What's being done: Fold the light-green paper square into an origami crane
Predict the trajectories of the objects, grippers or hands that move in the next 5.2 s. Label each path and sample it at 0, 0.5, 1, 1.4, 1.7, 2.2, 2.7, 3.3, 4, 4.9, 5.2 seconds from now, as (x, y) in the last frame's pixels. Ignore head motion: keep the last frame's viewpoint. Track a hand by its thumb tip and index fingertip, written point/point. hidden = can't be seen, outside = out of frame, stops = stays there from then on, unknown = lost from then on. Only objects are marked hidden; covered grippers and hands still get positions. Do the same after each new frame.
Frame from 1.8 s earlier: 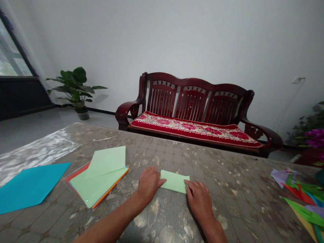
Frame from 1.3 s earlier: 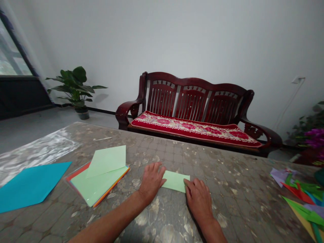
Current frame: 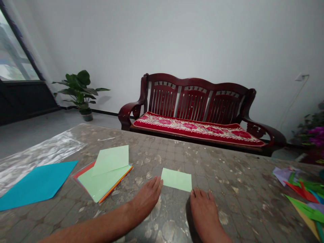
left hand: (151, 193)/(162, 184) (165, 183)/(168, 162) (162, 173)/(164, 178) (160, 175)/(163, 177) (162, 180)/(165, 180) (162, 183)/(166, 181) (163, 183)/(165, 182) (162, 185)/(164, 186) (162, 183)/(167, 180) (164, 178)/(162, 181) (163, 178)/(162, 178)
right hand: (199, 200)/(192, 195) (189, 185)/(192, 168) (188, 193)/(178, 180) (187, 186)/(179, 182) (187, 183)/(181, 180) (190, 190)/(179, 184) (185, 186)/(181, 187) (194, 190)/(184, 185) (192, 191)/(183, 187) (192, 181)/(192, 173) (192, 181)/(191, 172)

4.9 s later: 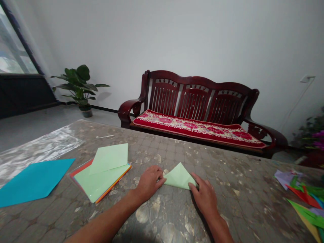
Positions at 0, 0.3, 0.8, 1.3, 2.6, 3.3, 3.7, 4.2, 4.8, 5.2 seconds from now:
left hand: (164, 178)/(161, 182) (163, 178)/(162, 178) (170, 197)/(179, 188) (163, 193)/(167, 173) (159, 176)/(164, 174) (162, 173)/(164, 175) (165, 169)/(166, 170) (171, 184)/(175, 184) (166, 189)/(170, 187) (166, 179)/(165, 180)
right hand: (192, 183)/(192, 173) (192, 182)/(191, 173) (186, 184)/(187, 173) (198, 184)/(194, 176) (193, 189)/(184, 187) (201, 182)/(200, 170) (193, 181)/(195, 166) (197, 181)/(200, 168) (192, 187)/(184, 186) (188, 181)/(191, 187)

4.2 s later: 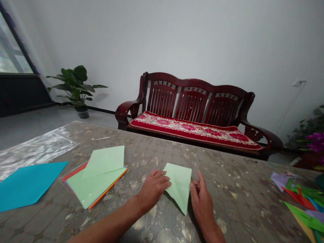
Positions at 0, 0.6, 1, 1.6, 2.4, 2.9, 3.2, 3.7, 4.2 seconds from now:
light-green origami paper square: (179, 184) (175, 186) (175, 179) (173, 176) (172, 176) (175, 176) (176, 179) (176, 178) (177, 175)
left hand: (168, 187)/(172, 188) (163, 193)/(167, 190) (163, 182)/(162, 184) (160, 180)/(165, 175) (157, 182)/(161, 182) (161, 182)/(164, 173) (164, 180)/(163, 183) (163, 188)/(164, 187) (162, 186)/(161, 187)
right hand: (194, 184)/(198, 171) (189, 191)/(182, 189) (186, 184)/(189, 191) (184, 188)/(174, 183) (188, 190)/(181, 183) (188, 186)/(189, 175) (185, 188)/(181, 183) (187, 197)/(175, 191) (183, 184)/(186, 192)

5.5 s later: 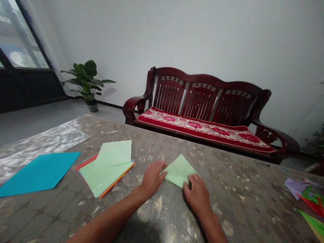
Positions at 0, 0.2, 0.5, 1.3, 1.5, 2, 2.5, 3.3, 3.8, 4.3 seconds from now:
left hand: (164, 172)/(167, 168) (168, 178)/(168, 175) (167, 177)/(164, 178) (166, 177)/(163, 177) (167, 177)/(163, 177) (164, 178)/(162, 176) (160, 174)/(160, 176) (160, 173)/(159, 175) (162, 174)/(163, 175) (169, 192)/(172, 181)

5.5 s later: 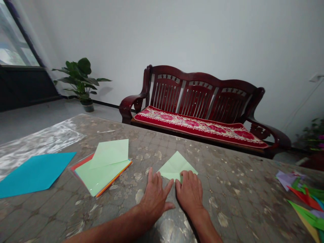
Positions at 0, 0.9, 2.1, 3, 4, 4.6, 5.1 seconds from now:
light-green origami paper square: (177, 167) (179, 172) (179, 185) (174, 187) stops
left hand: (176, 207)/(173, 181) (167, 189)/(164, 173) (169, 190)/(169, 174) (169, 184)/(171, 171) (168, 180)/(170, 171) (168, 179)/(168, 168) (167, 177)/(169, 166)
right hand: (179, 180)/(181, 177) (192, 178)/(194, 167) (184, 174)/(184, 173) (183, 181)/(176, 172) (182, 184)/(172, 176) stops

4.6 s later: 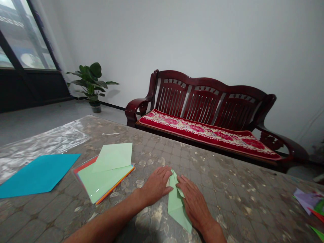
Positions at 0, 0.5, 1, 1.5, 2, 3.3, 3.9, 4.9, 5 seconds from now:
left hand: (171, 189)/(172, 177) (171, 187)/(173, 175) (171, 186)/(173, 173) (171, 182)/(173, 173) (171, 182)/(172, 173) (172, 182)/(177, 171) (172, 182)/(176, 173) (172, 182)/(174, 171) (172, 182)/(174, 170)

